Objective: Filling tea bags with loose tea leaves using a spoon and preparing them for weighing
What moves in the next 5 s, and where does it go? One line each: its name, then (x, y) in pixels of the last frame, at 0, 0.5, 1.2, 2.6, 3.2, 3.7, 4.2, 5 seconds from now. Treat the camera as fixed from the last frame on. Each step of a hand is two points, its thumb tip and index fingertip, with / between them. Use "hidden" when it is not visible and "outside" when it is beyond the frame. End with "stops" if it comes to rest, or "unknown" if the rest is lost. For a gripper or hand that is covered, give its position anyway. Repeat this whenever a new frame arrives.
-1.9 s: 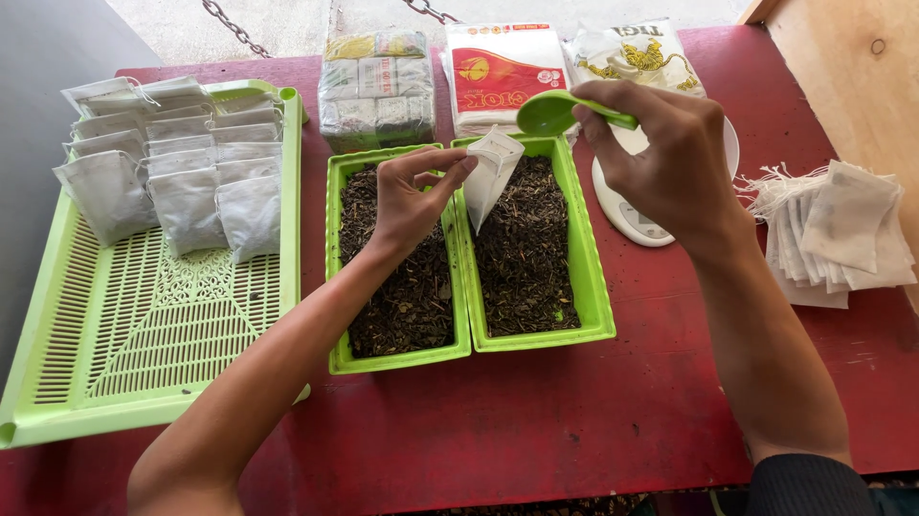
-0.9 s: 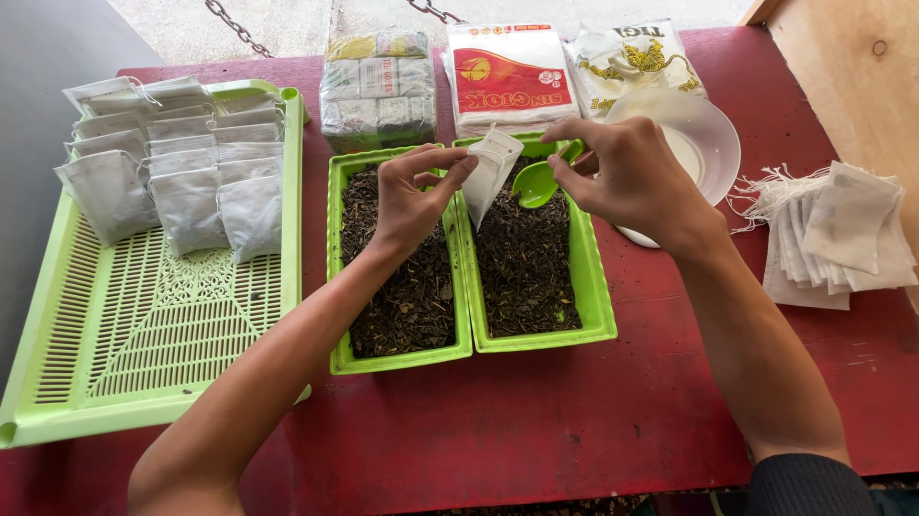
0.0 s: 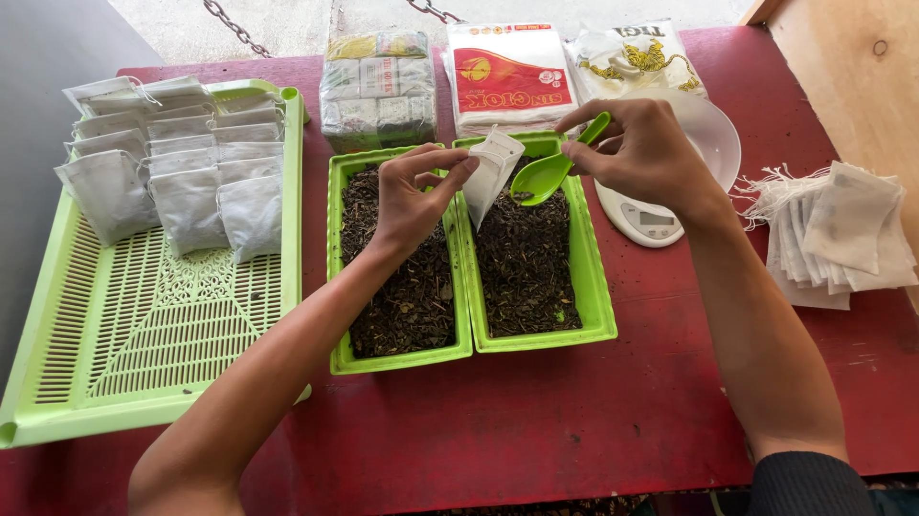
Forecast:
white drawstring tea bag: (491, 172) (491, 174) (487, 168) (486, 136) (498, 151) (503, 151) (510, 142) (500, 150)
green plastic spoon: (557, 165) (585, 110) (562, 102) (533, 213) hidden hidden hidden hidden
left hand: (472, 166)/(472, 153) (476, 166)/(471, 159) (468, 160)/(467, 146) (451, 150)/(488, 156) (498, 193)/(494, 190) (501, 195)/(498, 186) (500, 190)/(491, 188) (502, 197)/(497, 172)
right hand: (572, 148)/(557, 129) (600, 90)/(599, 78) (565, 111)/(568, 98) (512, 152)/(515, 153) (508, 199)/(503, 183) (513, 197)/(515, 182) (514, 191)/(513, 180) (511, 195)/(512, 193)

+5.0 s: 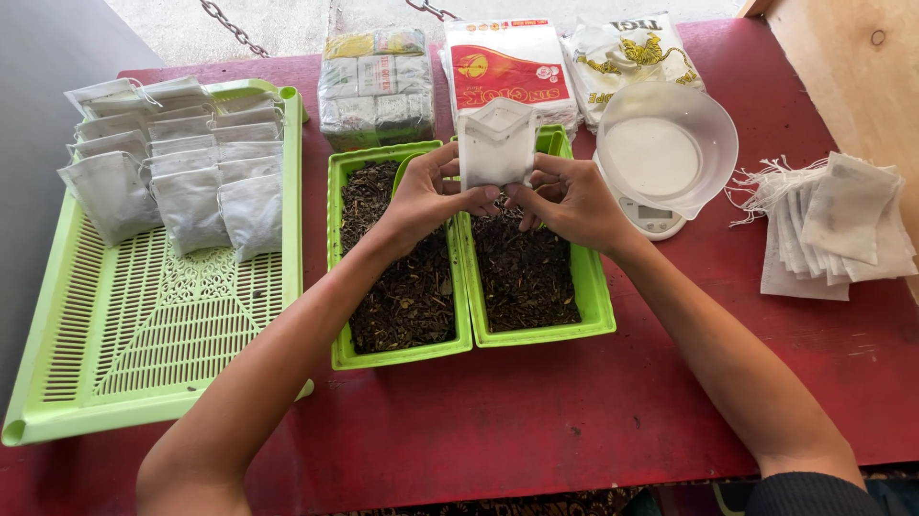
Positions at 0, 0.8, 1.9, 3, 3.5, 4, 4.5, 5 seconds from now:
white drawstring tea bag: (497, 146) (505, 153) (504, 161) (492, 170) (497, 145) stops
left hand: (500, 193)/(494, 168) (499, 180)/(501, 168) (486, 173)/(489, 177) (499, 197)/(494, 155) (501, 191)/(500, 167) (502, 198)/(495, 171) (497, 187)/(499, 177) (499, 189)/(499, 170)

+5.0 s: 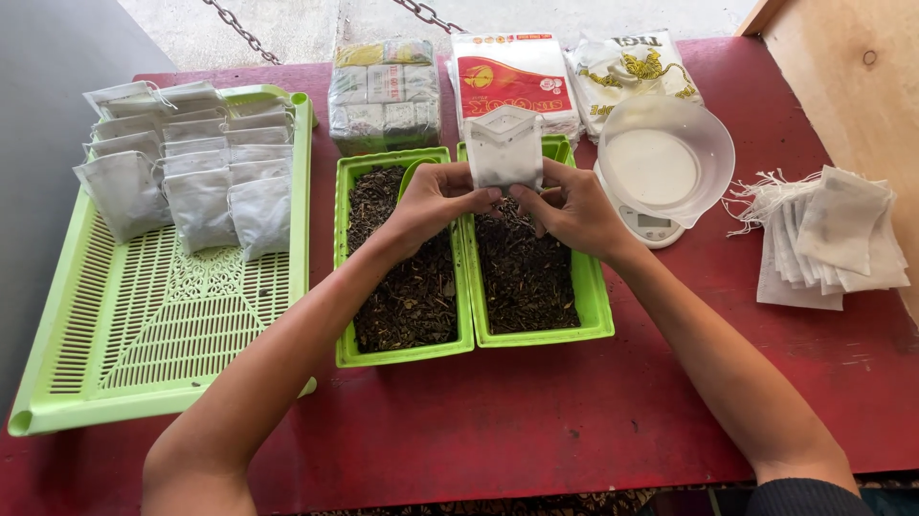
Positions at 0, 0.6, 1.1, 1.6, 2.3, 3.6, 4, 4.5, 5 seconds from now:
left hand: (504, 195)/(505, 177) (502, 194)/(500, 155) (502, 194)/(500, 159) (500, 193)/(499, 165) (502, 193)/(503, 171) (503, 188)/(506, 177) stops
right hand: (515, 192)/(514, 185) (513, 200)/(516, 184) (512, 202)/(513, 187) (510, 201)/(515, 192) (511, 203)/(516, 195) (510, 202)/(515, 188) (527, 174)/(514, 189) (513, 202)/(512, 195) (511, 208)/(512, 195)

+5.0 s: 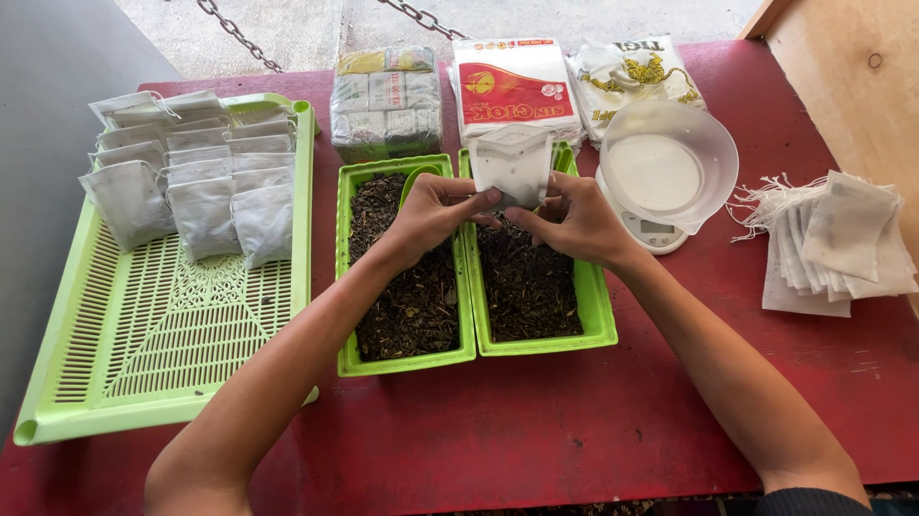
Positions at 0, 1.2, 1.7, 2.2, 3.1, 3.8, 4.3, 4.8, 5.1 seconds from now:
white drawstring tea bag: (510, 168) (509, 165) (515, 170) (509, 176) (504, 173) (514, 173) (529, 177) (520, 173) (530, 178)
left hand: (502, 196)/(505, 187) (506, 208)/(497, 193) (505, 195)/(503, 181) (499, 195)/(498, 189) (503, 195)/(499, 189) (521, 191)/(512, 185) (546, 191)/(536, 177) (529, 181)/(521, 158) (531, 193)/(523, 177)
right hand: (513, 216)/(514, 203) (518, 190)/(520, 209) (510, 214)/(525, 200) (506, 198)/(519, 202) (523, 192)/(507, 183) (524, 189)/(527, 195) (560, 170)/(561, 163) (553, 183)/(558, 182) (549, 189)/(563, 178)

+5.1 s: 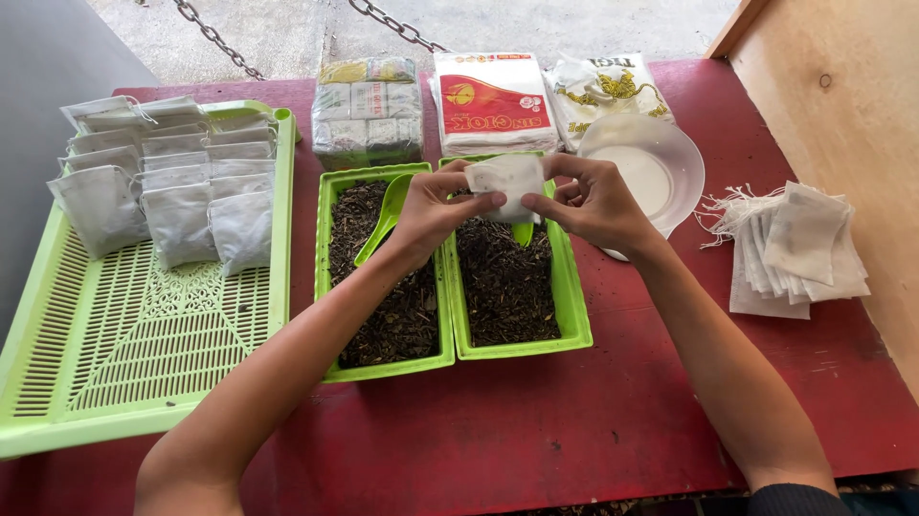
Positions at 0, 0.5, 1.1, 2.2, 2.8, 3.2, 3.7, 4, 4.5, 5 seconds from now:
white drawstring tea bag: (507, 186) (517, 197) (488, 186) (488, 189) (486, 192) (488, 195) (489, 190) (486, 194) (502, 198) (503, 203)
green plastic spoon: (524, 226) (524, 226) (530, 213) (531, 204) (552, 211) (544, 212) (553, 200) (555, 201) (594, 151) (590, 145)
left hand: (507, 201)/(499, 186) (505, 193)/(501, 177) (474, 171)/(473, 161) (479, 171)/(483, 162) (472, 173)/(478, 162) (482, 179)/(484, 168) (478, 172)/(482, 159) (473, 175)/(481, 161) (493, 188)/(494, 173) (494, 189)/(500, 178)
right hand: (525, 198)/(539, 187) (520, 214)/(540, 201) (530, 201)/(524, 181) (535, 203)/(522, 192) (547, 195)/(542, 175) (543, 196)/(537, 179) (557, 183)/(554, 174) (564, 177)/(560, 171) (615, 120)/(618, 118) (605, 126)/(612, 122)

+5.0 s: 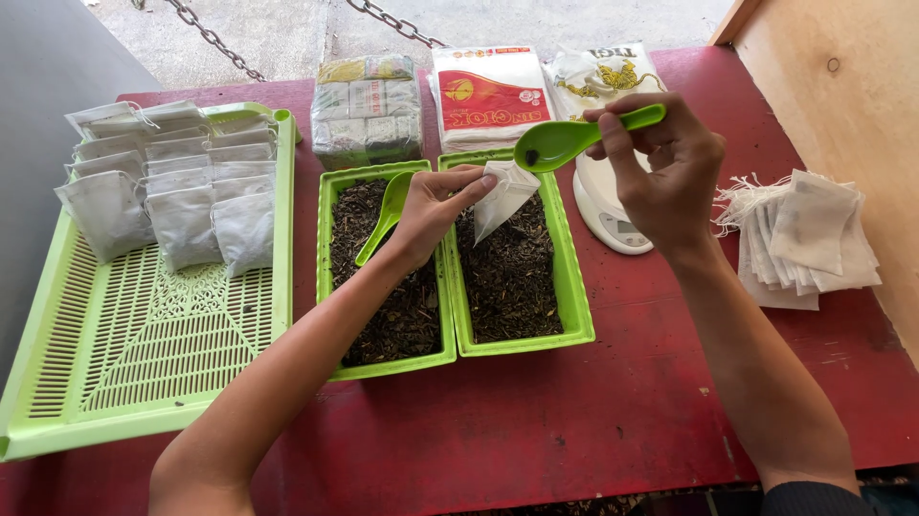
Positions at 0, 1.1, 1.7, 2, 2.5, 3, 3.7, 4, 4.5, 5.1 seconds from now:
white drawstring tea bag: (503, 198) (491, 189) (491, 189) (491, 189) (492, 189) (494, 190) (500, 195) (500, 194) (486, 183) (475, 178)
green plastic spoon: (584, 136) (554, 205) (546, 204) (539, 205) (541, 197) (547, 191) (585, 139) (563, 145) (579, 189) (539, 231)
left hand: (493, 184)/(499, 173) (479, 166)/(484, 157) (481, 166)/(487, 157) (481, 166)/(487, 159) (481, 170)/(487, 161) (483, 172)/(487, 158) (490, 181)/(495, 168) (490, 175)/(491, 160) (473, 159)/(484, 154) (463, 152)/(481, 144)
right hand: (602, 117)/(609, 112) (560, 178)/(545, 150) (550, 182)/(536, 156) (543, 187)/(529, 162) (550, 177)/(546, 168) (559, 169)/(551, 161) (608, 117)/(618, 107) (587, 134)/(586, 123) (592, 156)/(586, 141) (529, 209)/(540, 205)

